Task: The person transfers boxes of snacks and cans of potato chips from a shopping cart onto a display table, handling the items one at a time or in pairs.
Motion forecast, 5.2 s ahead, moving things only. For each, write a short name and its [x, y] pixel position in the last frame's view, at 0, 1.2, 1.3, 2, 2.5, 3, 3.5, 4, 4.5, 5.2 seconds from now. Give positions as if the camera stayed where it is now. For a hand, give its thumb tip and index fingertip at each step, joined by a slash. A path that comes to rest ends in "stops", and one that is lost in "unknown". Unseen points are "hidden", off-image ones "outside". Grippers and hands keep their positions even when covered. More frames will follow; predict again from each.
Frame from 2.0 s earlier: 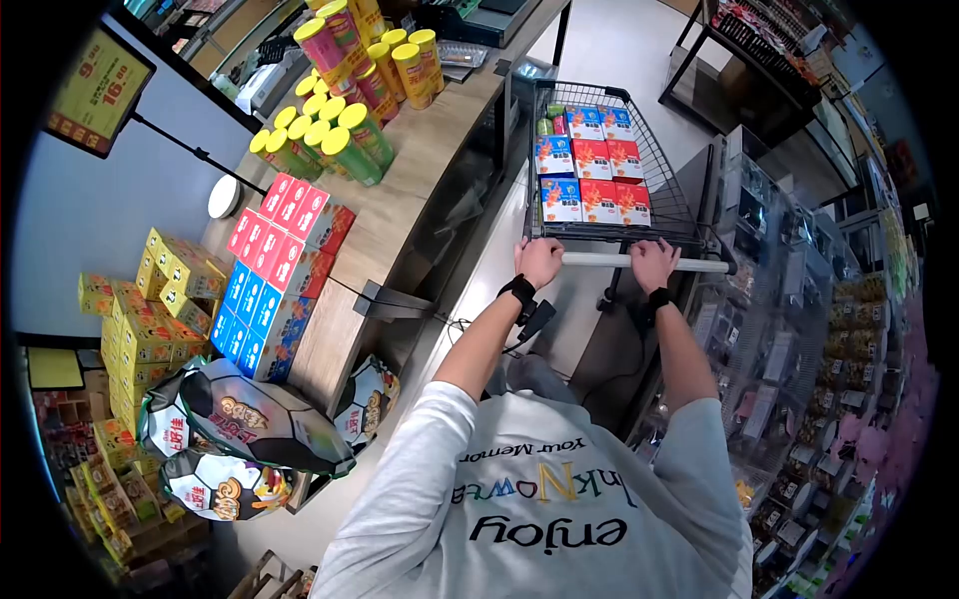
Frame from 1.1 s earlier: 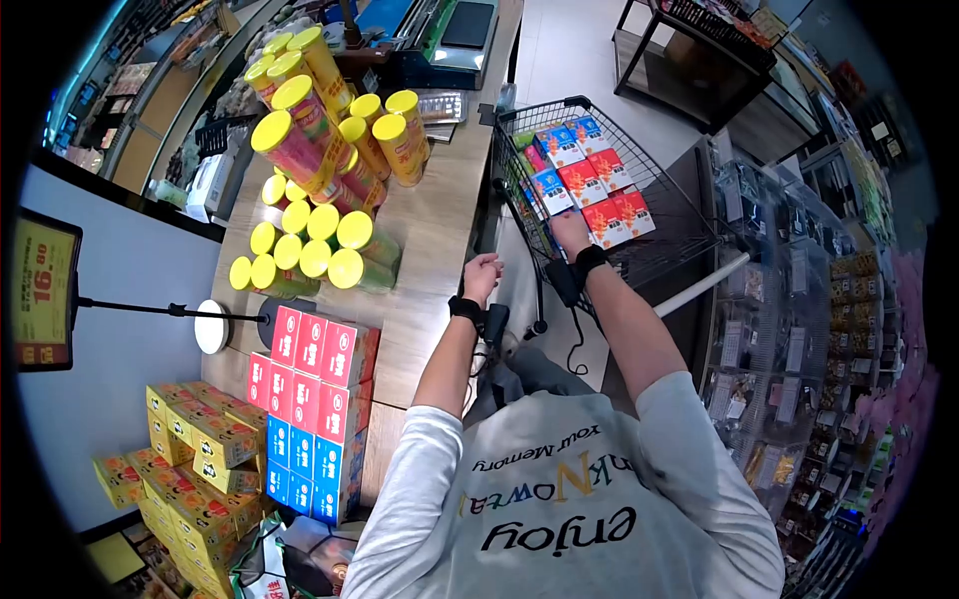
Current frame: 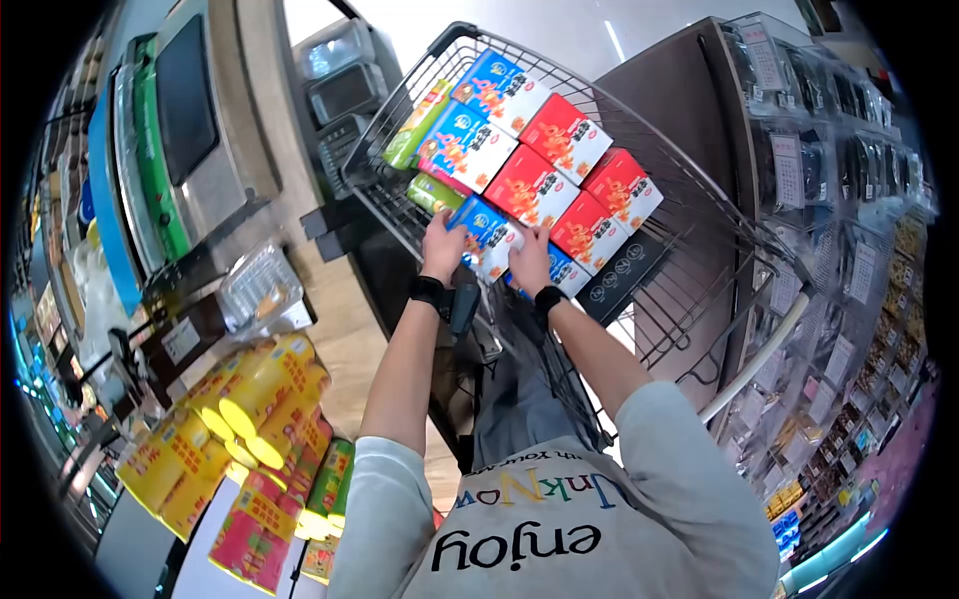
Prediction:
blue and white snack box: [485, 238] [468, 205] [451, 230] [436, 433] [449, 488] [470, 534] [472, 546] [469, 555] [471, 566] [471, 566]
left hand: [460, 222]/[447, 207] [429, 306]/[407, 293] [412, 360]/[394, 341] [442, 532]/[445, 517] [464, 553]/[461, 541] [491, 562]/[486, 551] [489, 559]/[486, 548] [485, 559]/[483, 550] [460, 523]/[456, 514] [482, 386]/[480, 363]
right hand: [516, 244]/[522, 225] [530, 227]/[507, 220] [492, 273]/[461, 268] [429, 528]/[431, 516] [447, 559]/[437, 543] [486, 570]/[457, 572] [481, 569]/[460, 575] [476, 564]/[458, 568] [454, 513]/[447, 509] [556, 285]/[556, 275]

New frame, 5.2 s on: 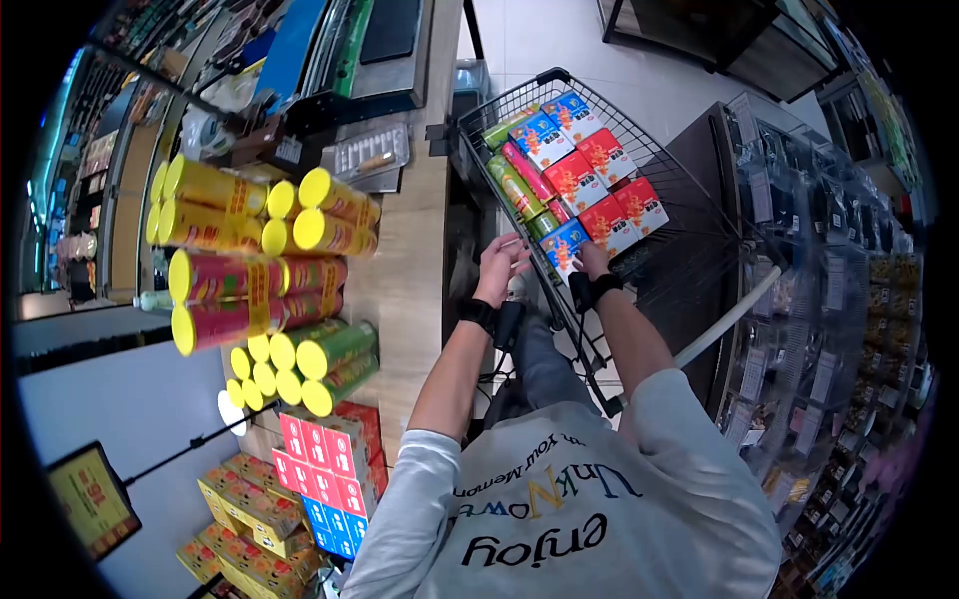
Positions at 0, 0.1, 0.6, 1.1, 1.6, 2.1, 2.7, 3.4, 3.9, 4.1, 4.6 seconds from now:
blue and white snack box: [565, 249] [565, 249] [572, 246] [575, 248] [565, 217] [426, 379] [398, 511] [396, 532] [388, 532] stops
left hand: [516, 238]/[518, 231] [526, 217]/[526, 213] [561, 211]/[555, 213] [564, 234]/[557, 233] [551, 222]/[532, 195] [415, 409]/[391, 389] [403, 528]/[398, 511] [401, 540]/[398, 523] stops
right hand: [578, 241]/[579, 237] [582, 250]/[582, 247] [578, 258]/[578, 262] [580, 252]/[583, 261] [585, 228]/[570, 230] [440, 341]/[434, 327] [355, 495]/[352, 480] [399, 537]/[371, 520] [394, 530]/[365, 528] [393, 531]/[370, 522] [392, 526]/[381, 520]

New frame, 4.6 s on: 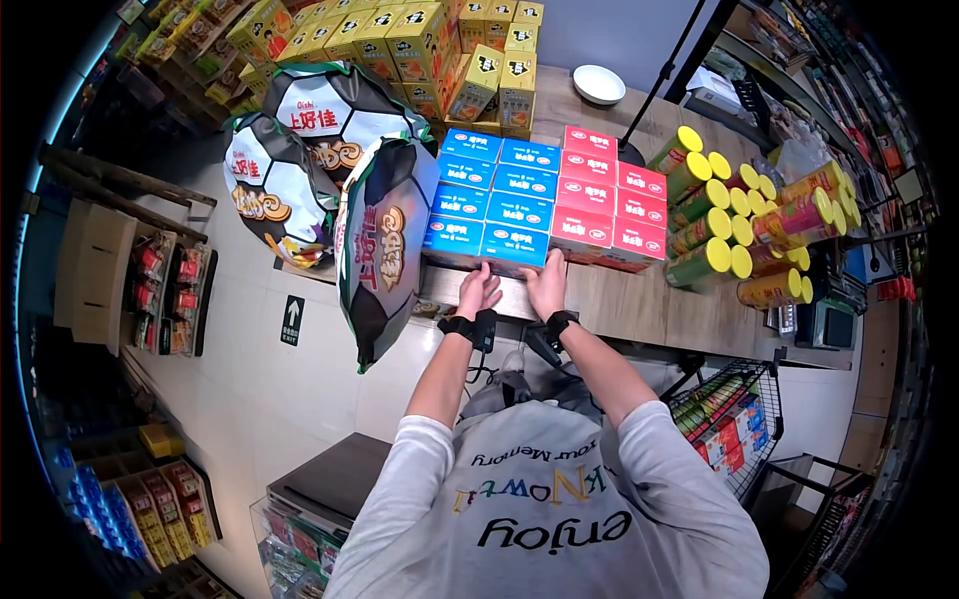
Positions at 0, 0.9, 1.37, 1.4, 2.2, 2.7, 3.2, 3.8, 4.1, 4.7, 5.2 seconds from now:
blue and white snack box: [743, 427] [743, 427] [743, 427] [743, 427] [752, 421] [751, 414] [777, 417] [752, 369] [688, 348] [602, 331] [539, 314]
left hand: [485, 259]/[487, 264] [606, 310]/[612, 309] [747, 394]/[744, 386] [751, 397]/[748, 389] [767, 415]/[770, 405] [758, 408]/[758, 394] [789, 413]/[791, 391] [752, 344]/[745, 352] [668, 316]/[672, 329] [572, 305]/[587, 313] [480, 300]/[480, 290]
right hand: [526, 265]/[545, 256] [633, 312]/[634, 304] [743, 441]/[741, 437] [744, 444]/[742, 442] [742, 422]/[738, 413] [750, 422]/[745, 415] [770, 430]/[766, 418] [763, 386]/[758, 372] [710, 364]/[706, 346] [639, 333]/[631, 316] [541, 338]/[563, 309]

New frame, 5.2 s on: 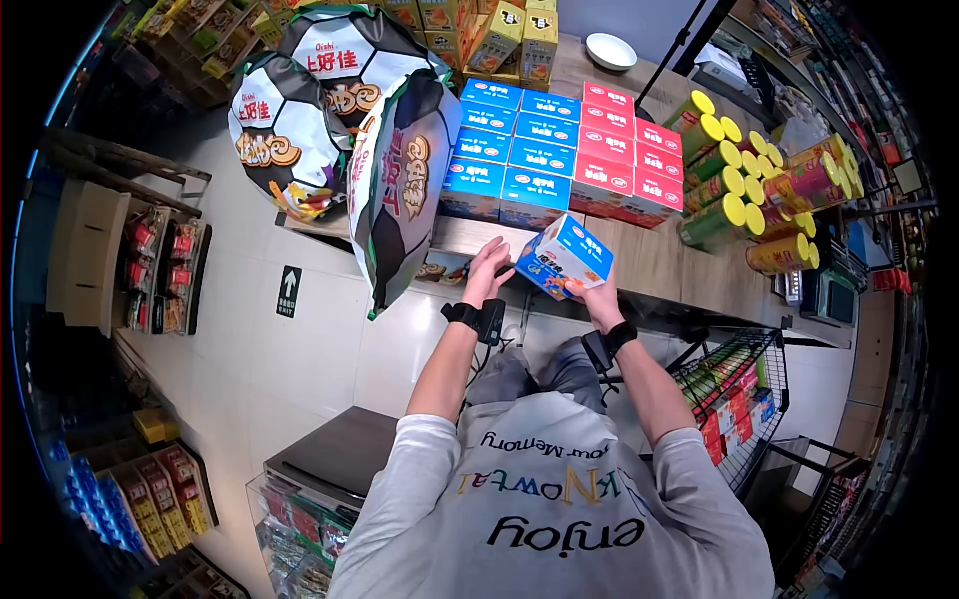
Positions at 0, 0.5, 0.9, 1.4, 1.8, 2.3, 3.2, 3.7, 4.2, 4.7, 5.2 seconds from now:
blue and white snack box: [565, 258] [493, 243] [466, 225] [468, 215] stops
blue and white snack box: [763, 404] [763, 404] [763, 404] [763, 404] [763, 404] [763, 404] [766, 409] [778, 379] [789, 360] [721, 310] [674, 283]
left hand: [504, 243]/[502, 235] [456, 252]/[460, 254] [440, 236]/[440, 234] [500, 262]/[507, 263] [684, 311]/[685, 313] [788, 355]/[783, 347] [768, 381]/[763, 376] [788, 374]/[787, 350] [798, 339]/[790, 342] [703, 292]/[714, 305] [647, 268]/[663, 275]
right hand: [567, 284]/[588, 256] [508, 266]/[529, 221] [486, 246]/[500, 227] [532, 259]/[531, 250] [712, 336]/[711, 329] [801, 388]/[799, 380] [761, 403]/[776, 417] [786, 389]/[784, 398] [794, 382]/[797, 377] [771, 317]/[759, 306] [728, 274]/[718, 265]

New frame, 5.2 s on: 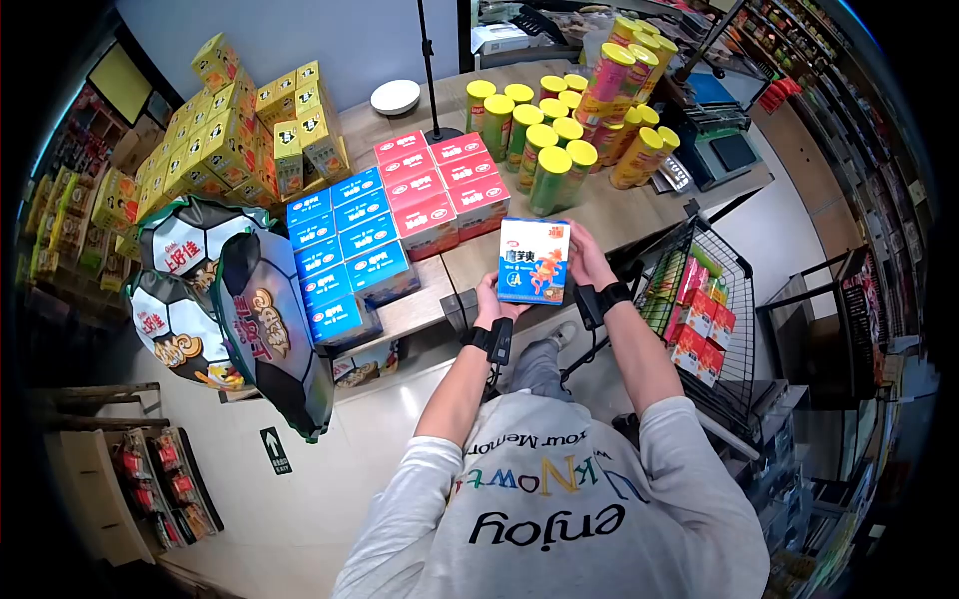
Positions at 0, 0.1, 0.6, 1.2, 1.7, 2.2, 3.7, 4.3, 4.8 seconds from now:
blue and white snack box: [533, 262] [528, 265] [430, 291] [390, 299] stops
red and white snack box: [689, 350] [689, 350] [689, 350] [689, 350] [689, 350] [689, 350] [694, 352] [704, 347] [723, 293]
left hand: [498, 268]/[519, 262] [491, 270]/[512, 265] [393, 316]/[405, 316] [371, 323]/[379, 323] [448, 310]/[455, 307] [621, 286]/[623, 285] [703, 335]/[696, 333] [709, 328]/[705, 324] [721, 272]/[706, 269]
right hand: [573, 220]/[562, 219] [569, 221]/[556, 220] [448, 302]/[450, 261] [407, 305]/[404, 267] [480, 289]/[483, 272] [671, 287]/[673, 281] [690, 368]/[682, 356] [696, 353]/[688, 351] [724, 309]/[712, 305]

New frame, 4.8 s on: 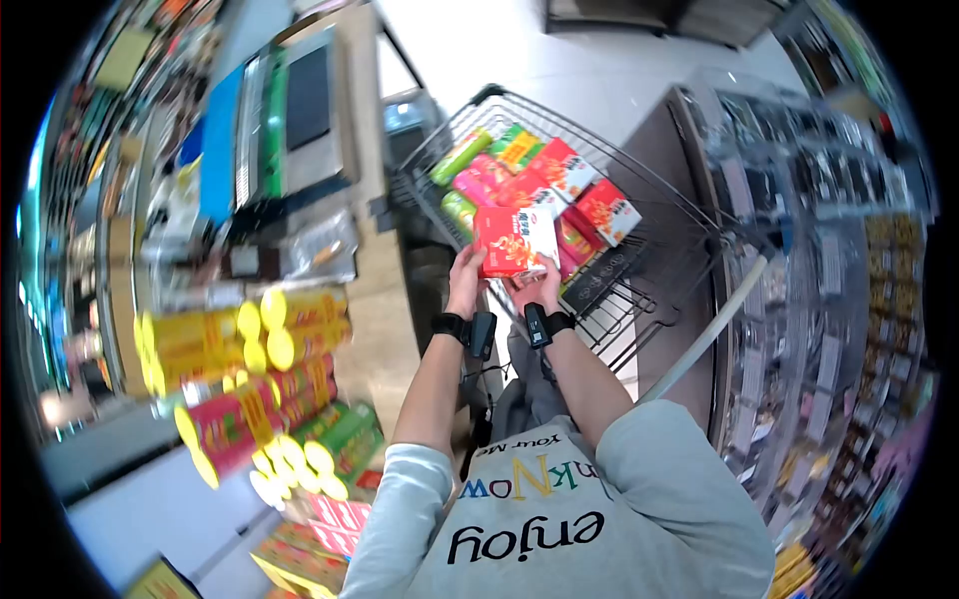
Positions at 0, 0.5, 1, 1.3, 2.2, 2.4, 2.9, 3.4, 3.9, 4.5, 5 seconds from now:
red and white snack box: [515, 241] [401, 450] [423, 529] [428, 540] [412, 556] [412, 558] [409, 554] hidden hidden hidden hidden
red and white snack box: [530, 195] [530, 195] [530, 195] [530, 195] [530, 195] [530, 195] [530, 195] [530, 195] [530, 196] [524, 184] [409, 281]
left hand: [482, 244]/[472, 243] [388, 468]/[398, 448] [425, 529]/[422, 512] [430, 537]/[425, 520] [435, 542]/[434, 532] [439, 536]/[433, 529] [441, 448]/[438, 432] [448, 291]/[449, 279] [476, 209]/[478, 208] [471, 210]/[469, 211] [363, 302]/[382, 288]
right hand: [541, 252]/[528, 252] [405, 422]/[399, 398] [392, 502]/[386, 491] [397, 520]/[392, 507] [421, 542]/[390, 541] [421, 534]/[399, 528] [427, 403]/[425, 383] [531, 230]/[526, 230] [540, 213]/[532, 221] [537, 206]/[529, 211] [439, 264]/[438, 241]

